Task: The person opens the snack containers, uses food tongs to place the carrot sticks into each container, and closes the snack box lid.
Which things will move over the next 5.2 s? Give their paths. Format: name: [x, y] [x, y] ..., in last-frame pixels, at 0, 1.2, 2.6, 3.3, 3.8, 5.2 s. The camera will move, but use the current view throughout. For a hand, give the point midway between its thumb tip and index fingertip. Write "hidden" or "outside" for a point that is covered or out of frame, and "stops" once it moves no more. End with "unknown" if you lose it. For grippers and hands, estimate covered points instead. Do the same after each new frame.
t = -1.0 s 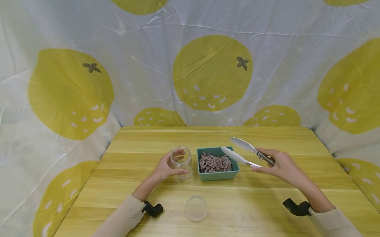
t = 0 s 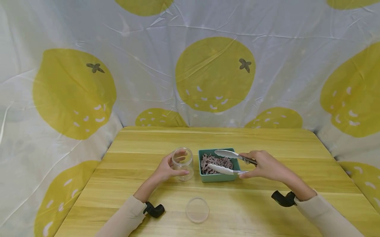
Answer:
metal food tongs: [235, 164] [234, 164] [234, 162] [235, 162] [236, 157] [213, 142]
bunch of purple carrot sticks: hidden hidden hidden [215, 162] [214, 157] [189, 146]
right hand: [236, 166] [233, 164] [235, 162] [236, 163] [238, 157] [214, 142]

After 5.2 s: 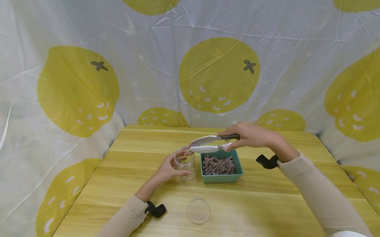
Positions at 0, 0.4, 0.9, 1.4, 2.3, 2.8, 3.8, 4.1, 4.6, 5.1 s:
metal food tongs: [216, 143] [209, 145] [207, 147] [205, 147] [219, 144] [228, 153] [226, 159] [225, 159] [227, 157] [230, 151]
bunch of purple carrot sticks: [192, 146] [187, 148] [186, 152] [184, 154] [186, 176] stops
bunch of purple carrot sticks: hidden hidden hidden hidden hidden hidden hidden [207, 161] [206, 159] [208, 151]
right hand: [217, 143] [210, 145] [207, 147] [206, 147] [220, 145] [229, 153] [226, 159] [225, 159] [228, 157] [231, 151]

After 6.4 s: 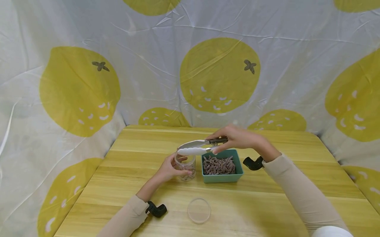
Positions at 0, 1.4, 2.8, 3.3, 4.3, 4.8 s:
metal food tongs: [204, 146] [206, 147] [231, 160] [231, 162] stops
right hand: [205, 147] [206, 148] [232, 159] [231, 161] stops

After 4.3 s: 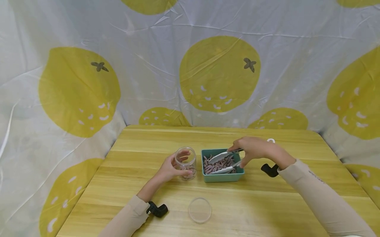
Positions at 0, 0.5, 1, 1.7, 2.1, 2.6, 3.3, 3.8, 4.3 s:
metal food tongs: [230, 161] [229, 162] [231, 160] [235, 154] [234, 150] [228, 142] [210, 140] [207, 144] [207, 145]
bunch of purple carrot sticks: hidden hidden [211, 164] [211, 157] [209, 153] [202, 146] [185, 146] [183, 150] [184, 152]
right hand: [230, 160] [229, 162] [231, 159] [236, 153] [236, 149] [229, 142] [211, 140] [208, 144] [206, 145]

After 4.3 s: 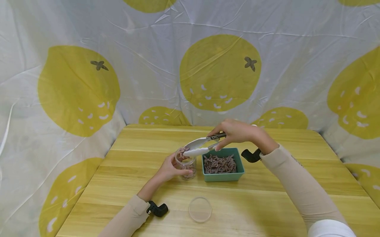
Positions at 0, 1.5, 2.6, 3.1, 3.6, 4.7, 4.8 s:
metal food tongs: [207, 145] [226, 146] [233, 156] [235, 158] [234, 157] [234, 155] [234, 153]
right hand: [207, 145] [226, 146] [234, 156] [236, 158] [235, 158] [235, 155] [235, 153]

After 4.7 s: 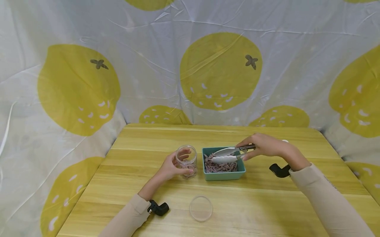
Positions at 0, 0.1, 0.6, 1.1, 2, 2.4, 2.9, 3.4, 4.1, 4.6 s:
metal food tongs: [235, 154] [235, 152] [232, 145] [219, 142] [207, 146] [208, 145] [216, 143] [229, 149] [231, 157] [228, 158]
bunch of purple carrot sticks: [212, 157] [211, 155] [207, 147] [194, 145] [183, 151] hidden hidden hidden hidden hidden
right hand: [236, 154] [236, 152] [233, 145] [220, 142] [207, 146] [208, 146] [217, 143] [230, 149] [231, 156] [229, 157]

